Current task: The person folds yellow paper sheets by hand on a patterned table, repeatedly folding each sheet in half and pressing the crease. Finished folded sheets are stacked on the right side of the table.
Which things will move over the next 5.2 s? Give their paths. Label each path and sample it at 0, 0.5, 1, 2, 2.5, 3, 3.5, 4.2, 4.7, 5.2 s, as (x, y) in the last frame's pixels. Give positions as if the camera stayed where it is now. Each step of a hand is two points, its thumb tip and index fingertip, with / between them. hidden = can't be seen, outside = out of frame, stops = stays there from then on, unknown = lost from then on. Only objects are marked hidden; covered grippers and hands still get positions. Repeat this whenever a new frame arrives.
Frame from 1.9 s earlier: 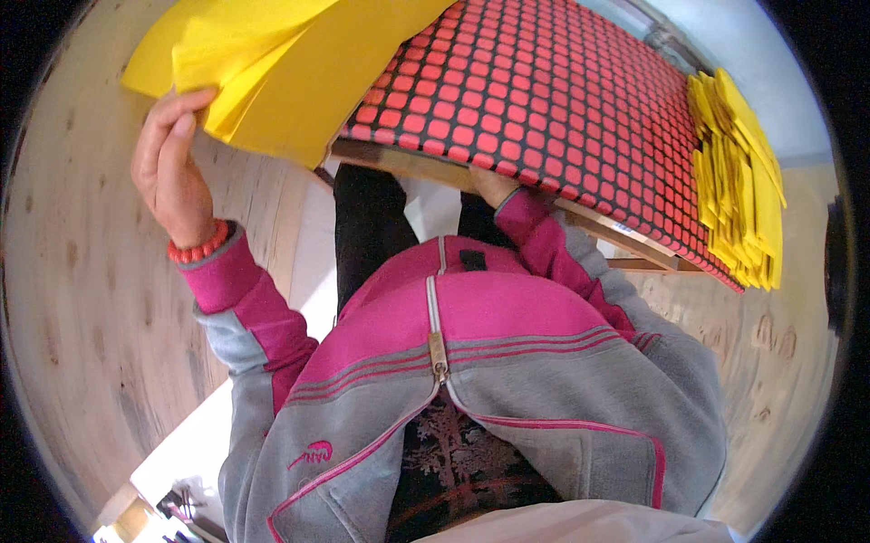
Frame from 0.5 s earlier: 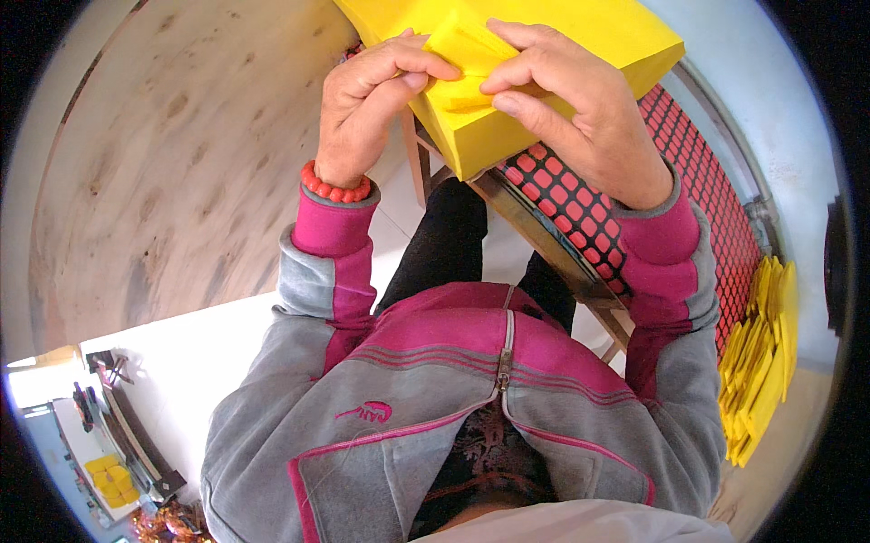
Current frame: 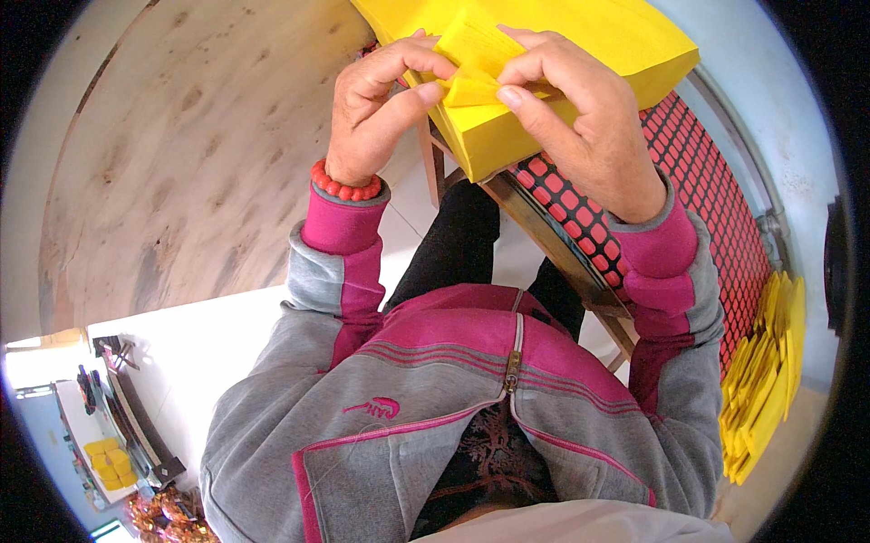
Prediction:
left hand: (429, 93)/(446, 78) (439, 71)/(434, 59) (428, 75)/(433, 66) (439, 74)/(435, 71) (427, 65)/(430, 59) (440, 78)/(441, 67) (433, 63)/(420, 51) (434, 84)/(446, 73) (433, 68)/(428, 56) (438, 80)/(444, 71)

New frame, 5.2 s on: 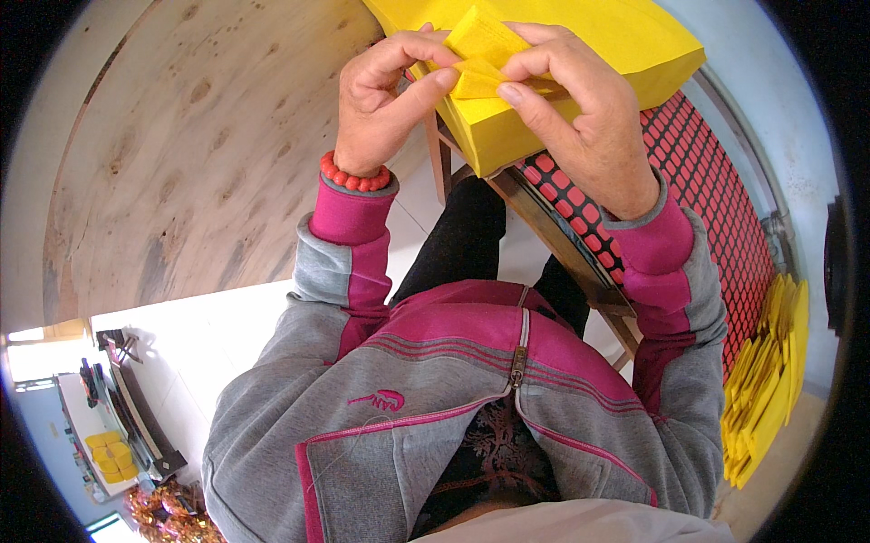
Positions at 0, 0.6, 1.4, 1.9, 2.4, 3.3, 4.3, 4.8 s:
thin bunch of yellow paper sheets: (489, 41) (500, 41) (586, 5) (641, 61) (656, 166) (667, 236) (659, 241) (663, 244)
left hand: (445, 75)/(452, 66) (445, 60)/(435, 47) (453, 30)/(485, 11) (506, 76)/(572, 69) (659, 304)/(681, 307) (691, 228)/(707, 212) (691, 246)/(710, 236) (690, 245)/(712, 223)
right hand: (512, 89)/(517, 72) (516, 81)/(516, 31) (522, 56)/(529, 36) (719, 127)/(675, 123) (731, 198)/(716, 182) (731, 233)/(726, 234) (732, 212)/(739, 212) (737, 215)/(734, 216)

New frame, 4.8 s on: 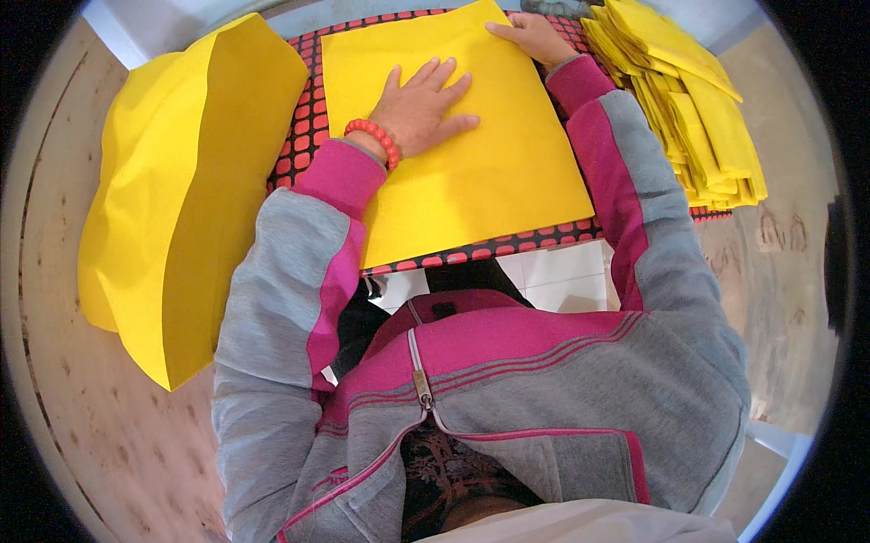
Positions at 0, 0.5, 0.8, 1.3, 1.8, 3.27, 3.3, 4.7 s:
thin bunch of yellow paper sheets: (455, 143) (462, 134) (464, 132) (468, 131) (473, 126) (473, 121) stops
right hand: (487, 33)/(489, 35) (502, 41)/(512, 50) (498, 48)/(496, 42) (502, 41)/(505, 35) (546, 60)/(539, 72) (541, 30)/(532, 46) (537, 32)/(531, 48) (538, 69)/(555, 66)

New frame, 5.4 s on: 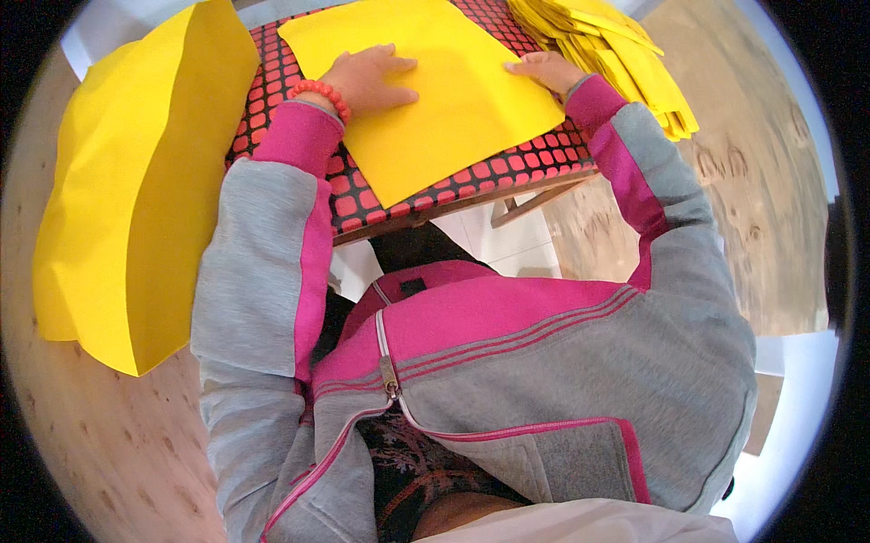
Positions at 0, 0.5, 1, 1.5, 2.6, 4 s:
left hand: (410, 97)/(407, 62) (414, 105)/(405, 68) (412, 108)/(402, 73) (410, 108)/(397, 71) (413, 88)/(384, 52) (370, 158)/(371, 157)
right hand: (505, 62)/(512, 77) (499, 61)/(502, 66) (450, 13)/(446, 23) (442, 20)/(461, 18) (483, 48)/(479, 44) (472, 162)/(458, 126)

